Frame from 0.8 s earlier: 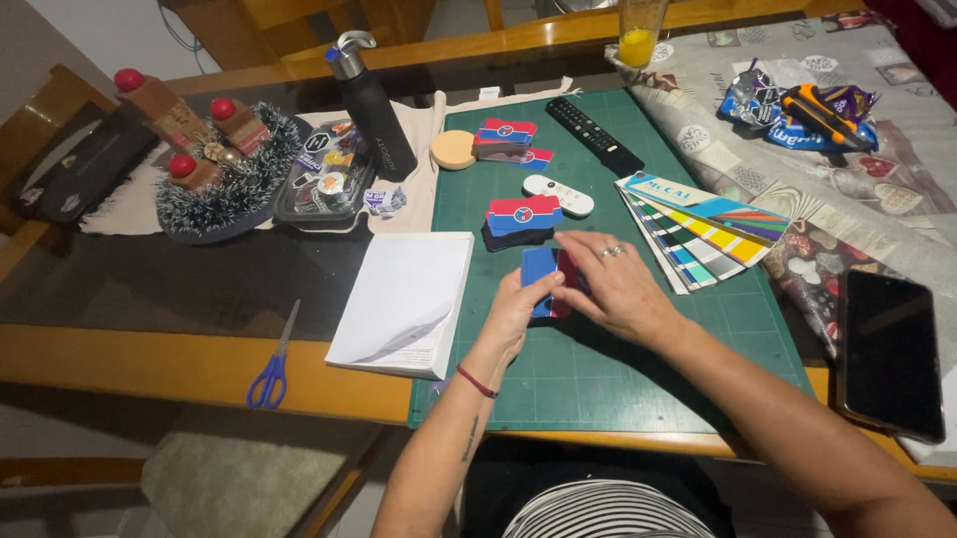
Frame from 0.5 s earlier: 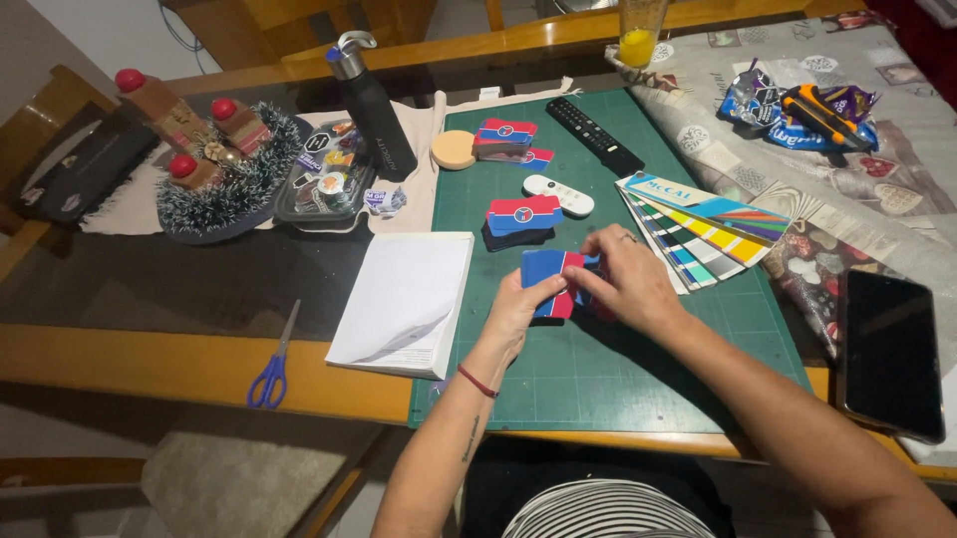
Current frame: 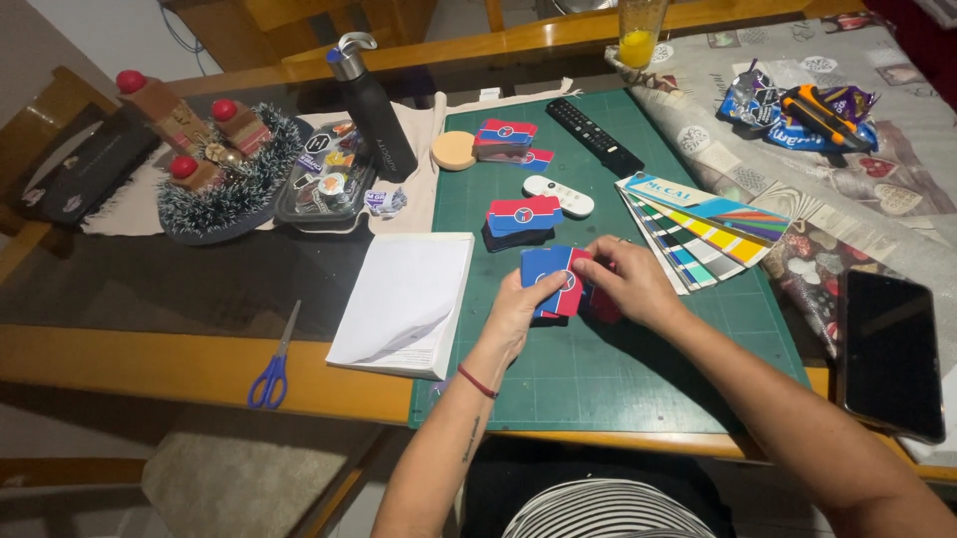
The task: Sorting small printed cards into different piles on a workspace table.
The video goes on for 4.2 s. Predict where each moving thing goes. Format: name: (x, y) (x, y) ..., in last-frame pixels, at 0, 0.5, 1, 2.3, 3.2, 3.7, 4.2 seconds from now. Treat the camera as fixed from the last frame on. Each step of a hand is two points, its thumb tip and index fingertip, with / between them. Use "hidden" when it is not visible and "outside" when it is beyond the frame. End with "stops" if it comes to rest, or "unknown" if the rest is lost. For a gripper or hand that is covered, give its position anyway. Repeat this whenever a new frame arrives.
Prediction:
red and blue card: (559, 281) (577, 270) (595, 260) hidden hidden hidden hidden
left hand: (571, 274)/(559, 272) (566, 269)/(556, 267) (547, 256)/(548, 262) (559, 269)/(561, 269) (562, 272)/(563, 265) (558, 271)/(557, 265) (555, 267)/(550, 265)
right hand: (575, 263)/(584, 269) (590, 253)/(577, 236) (605, 242)/(591, 223) (546, 330)/(544, 253) (551, 325)/(545, 249) (549, 321)/(542, 246) (553, 303)/(550, 240)

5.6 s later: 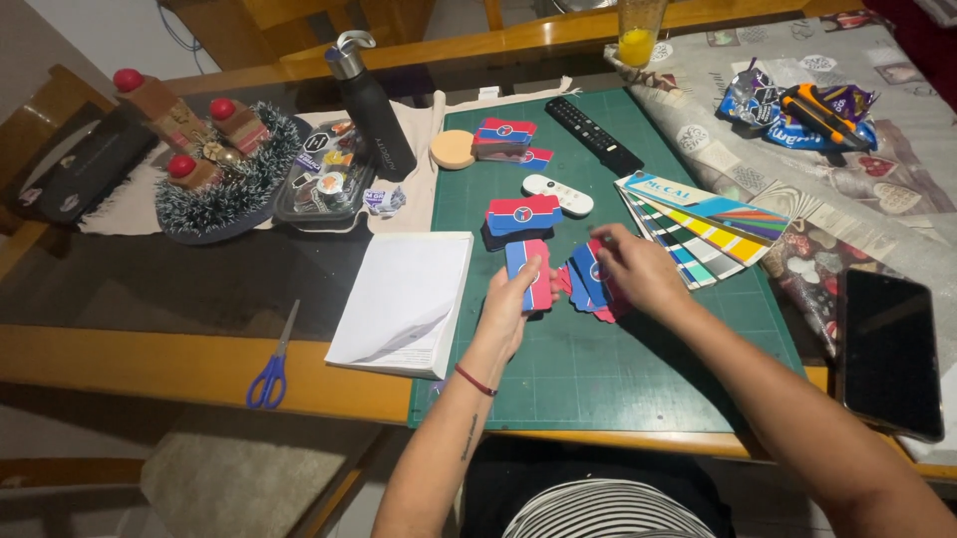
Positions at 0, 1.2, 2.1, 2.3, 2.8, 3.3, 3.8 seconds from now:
red and blue card: hidden hidden (539, 275) (541, 275) (546, 280) (586, 266) (580, 281)
left hand: (540, 254)/(544, 264) (534, 262)/(545, 270) (548, 263)/(549, 268) (552, 263)/(548, 265) (562, 270)/(549, 267) (537, 253)/(540, 266) (547, 262)/(546, 262)
right hand: (601, 257)/(593, 241) (601, 259)/(600, 247) (602, 264)/(590, 252) (600, 255)/(589, 241) (567, 270)/(576, 259) (592, 247)/(584, 232) (583, 252)/(585, 238)

